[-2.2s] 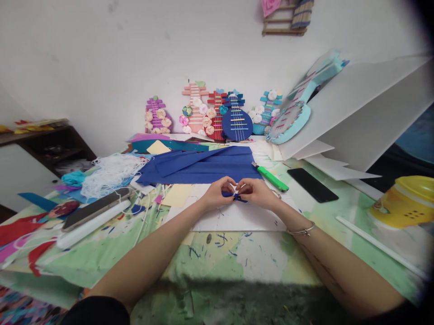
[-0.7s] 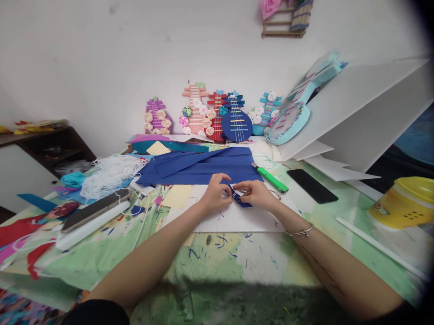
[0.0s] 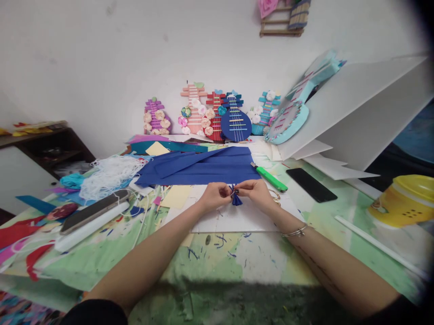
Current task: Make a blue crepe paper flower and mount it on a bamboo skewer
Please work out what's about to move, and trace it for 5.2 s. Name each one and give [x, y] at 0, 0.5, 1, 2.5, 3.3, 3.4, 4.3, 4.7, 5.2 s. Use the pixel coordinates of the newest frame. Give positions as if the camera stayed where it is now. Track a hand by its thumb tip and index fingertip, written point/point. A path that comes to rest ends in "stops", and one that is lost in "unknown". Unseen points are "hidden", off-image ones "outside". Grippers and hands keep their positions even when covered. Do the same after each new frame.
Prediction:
left hand: [230, 198]/[230, 198] [229, 199]/[229, 198] [229, 199]/[227, 197] [234, 196]/[232, 196] [233, 192]/[232, 192] [235, 192]/[234, 192] stops

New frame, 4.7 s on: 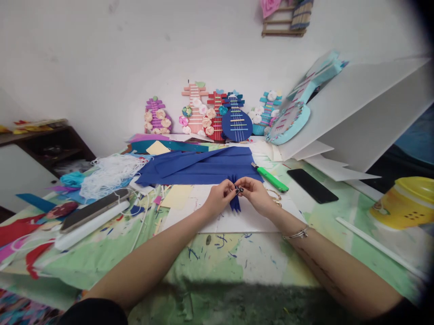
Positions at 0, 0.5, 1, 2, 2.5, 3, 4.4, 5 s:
left hand: [237, 191]/[234, 193] [238, 190]/[234, 193] [237, 190]/[236, 191] [232, 193]/[233, 196] [232, 191]/[233, 194] [230, 191]/[232, 194] [231, 184]/[226, 187] [231, 185]/[226, 188]
right hand: [235, 189]/[237, 186] [236, 189]/[239, 185] [240, 189]/[241, 184] [237, 198]/[234, 194] [239, 193]/[238, 194] [245, 194]/[242, 194] [238, 189]/[237, 191] [239, 189]/[238, 191]

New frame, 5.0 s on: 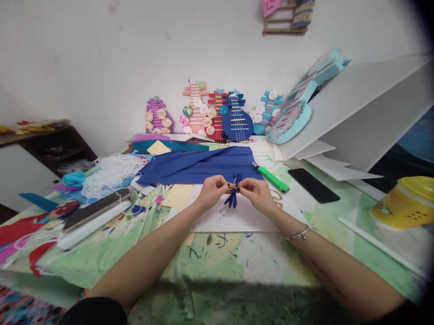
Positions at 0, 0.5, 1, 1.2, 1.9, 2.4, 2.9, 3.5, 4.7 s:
folded blue crepe paper bundle tied with white string: [234, 190] [233, 190] [237, 190] [240, 191] [247, 194] [241, 186] [238, 182] stops
left hand: [231, 185]/[226, 188] [231, 183]/[225, 186] [232, 183]/[233, 183] [232, 185]/[233, 189] [205, 169]/[204, 169] [240, 197]/[232, 190] [231, 187]/[235, 185] [229, 184]/[232, 182] [230, 181]/[228, 185]
right hand: [240, 189]/[239, 191] [238, 188]/[237, 190] [239, 184]/[236, 180] [237, 192]/[237, 180] [245, 195]/[236, 175] [243, 190]/[244, 183] [244, 185]/[244, 176] [248, 177]/[246, 174] [245, 182]/[244, 181]

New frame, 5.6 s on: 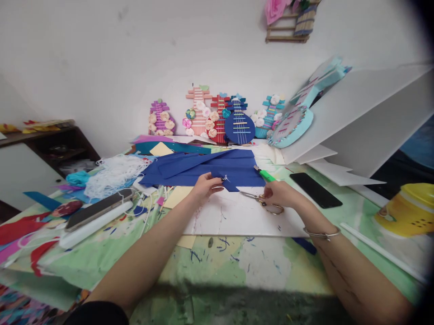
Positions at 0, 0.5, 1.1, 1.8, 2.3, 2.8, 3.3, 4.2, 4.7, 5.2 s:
gold-handled scissors: [263, 201] [261, 196] [251, 194] [250, 194] [250, 193] [248, 193] [249, 193] [248, 193] stops
right hand: [265, 201]/[267, 198] [260, 198]/[264, 196] [242, 198]/[250, 199] [241, 199]/[248, 201] [241, 195]/[249, 198] [244, 190]/[247, 201] [243, 190]/[246, 202] [241, 189]/[246, 202] [239, 188]/[244, 201] [238, 191]/[244, 202]

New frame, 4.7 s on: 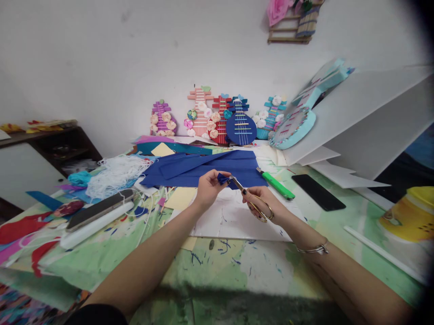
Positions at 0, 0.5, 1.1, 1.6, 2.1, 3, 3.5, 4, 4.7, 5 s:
folded blue crepe paper bundle tied with white string: [227, 181] [227, 182] [225, 176] [212, 170] [211, 167] [227, 181] [238, 196] [236, 201] [236, 204] [234, 205]
gold-handled scissors: [250, 197] [249, 197] [254, 192] [262, 183] [276, 204] stops
short white string offcut: hidden hidden [235, 172] [235, 182] [235, 182] [275, 163] hidden hidden hidden hidden
left hand: [232, 182]/[228, 178] [232, 182]/[227, 179] [229, 178]/[224, 172] [218, 172]/[213, 169] [216, 169]/[210, 169] [228, 183]/[223, 179] [236, 199]/[235, 196] [237, 198]/[241, 201] [234, 202]/[236, 204] [235, 201]/[234, 202]
right hand: [241, 190]/[246, 202] [240, 193]/[245, 203] [243, 188]/[252, 197] [262, 191]/[263, 187] [244, 199]/[234, 194] [278, 171]/[274, 169] [246, 194]/[242, 197] [244, 198]/[241, 201] stops

